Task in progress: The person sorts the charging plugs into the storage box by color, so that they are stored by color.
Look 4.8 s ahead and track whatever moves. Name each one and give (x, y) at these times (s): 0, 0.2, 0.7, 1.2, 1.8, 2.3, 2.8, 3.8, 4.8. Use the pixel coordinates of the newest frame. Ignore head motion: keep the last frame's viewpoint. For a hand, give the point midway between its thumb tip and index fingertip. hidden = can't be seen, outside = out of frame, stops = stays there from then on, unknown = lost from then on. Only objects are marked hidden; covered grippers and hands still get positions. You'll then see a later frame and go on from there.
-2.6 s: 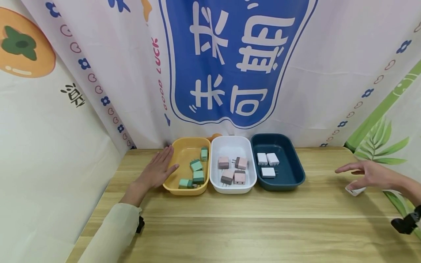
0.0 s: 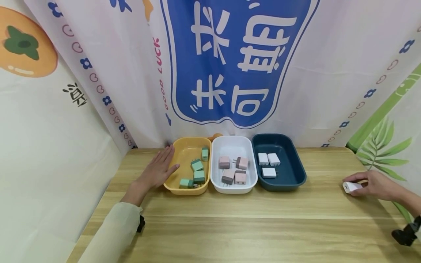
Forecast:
white charging plug: (352, 188) (349, 185) (338, 176) (327, 169) (313, 164) (303, 163) (296, 162) (283, 167) (282, 170)
right hand: (339, 188) (336, 185) (327, 176) (316, 170) (302, 164) (293, 164) (285, 163) (274, 168) (272, 170)

